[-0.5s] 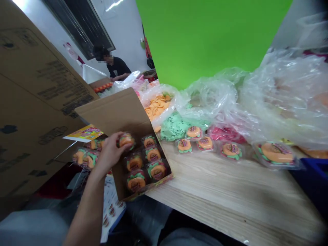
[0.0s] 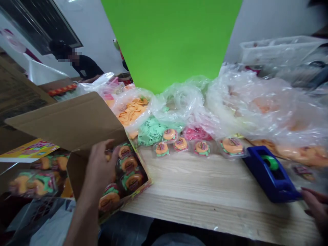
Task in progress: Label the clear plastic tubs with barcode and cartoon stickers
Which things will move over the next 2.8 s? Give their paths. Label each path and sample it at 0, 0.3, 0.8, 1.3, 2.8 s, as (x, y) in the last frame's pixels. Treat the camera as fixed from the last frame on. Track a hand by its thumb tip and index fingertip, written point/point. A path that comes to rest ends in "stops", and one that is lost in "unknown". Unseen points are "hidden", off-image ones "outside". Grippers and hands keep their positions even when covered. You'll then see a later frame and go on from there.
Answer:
clear tub with toy burger: (109, 154) (103, 160) stops
clear tub with toy burger: (170, 135) (170, 134) (181, 138) (203, 169) (192, 183)
left hand: (123, 147)/(119, 141) (170, 134)/(165, 135) (183, 138)/(173, 130) (208, 176)/(197, 143) (195, 179)/(189, 168)

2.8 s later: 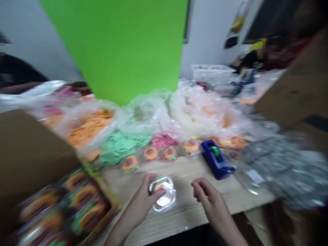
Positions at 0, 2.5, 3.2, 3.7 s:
clear tub with toy burger: (162, 193) (170, 176) stops
clear plastic divider tray: hidden (11, 209) (54, 223) (49, 223)
left hand: (164, 188)/(159, 178) outside (16, 209)/(19, 211) outside
right hand: (196, 183)/(194, 191) outside (48, 206)/(59, 172) (64, 200)/(53, 182)

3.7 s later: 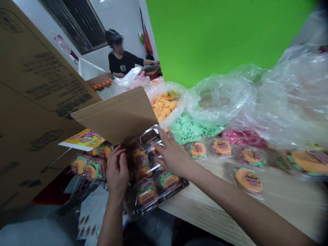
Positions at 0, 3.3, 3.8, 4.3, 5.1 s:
clear tub with toy burger: (249, 181) (249, 181) (249, 181) (249, 181) (272, 196)
clear plastic divider tray: (151, 172) (154, 170) (155, 168) (156, 168) (159, 175)
left hand: (124, 154)/(128, 150) (155, 156)/(148, 144) (164, 197)/(166, 184) (169, 199)/(176, 186) (289, 191)/(253, 171)

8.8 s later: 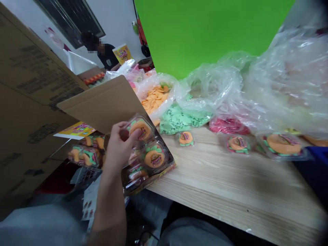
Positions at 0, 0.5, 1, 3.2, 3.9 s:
clear tub with toy burger: (140, 129) (152, 139) stops
clear tub with toy burger: (238, 145) (238, 145) (238, 144) hidden (143, 126)
clear tub with toy burger: (282, 145) (282, 145) (282, 145) (282, 145) (293, 161)
left hand: (141, 133)/(132, 127) (157, 137)/(153, 129) (241, 137)/(234, 135) unknown

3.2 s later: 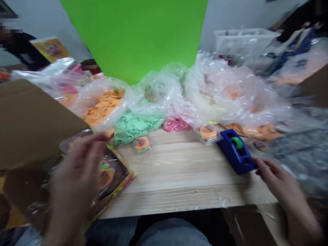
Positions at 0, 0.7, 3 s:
clear tub with toy burger: (208, 133) (209, 145) (61, 207)
right hand: (256, 158)/(252, 160) (254, 178)/(250, 184) (268, 170)/(257, 173)

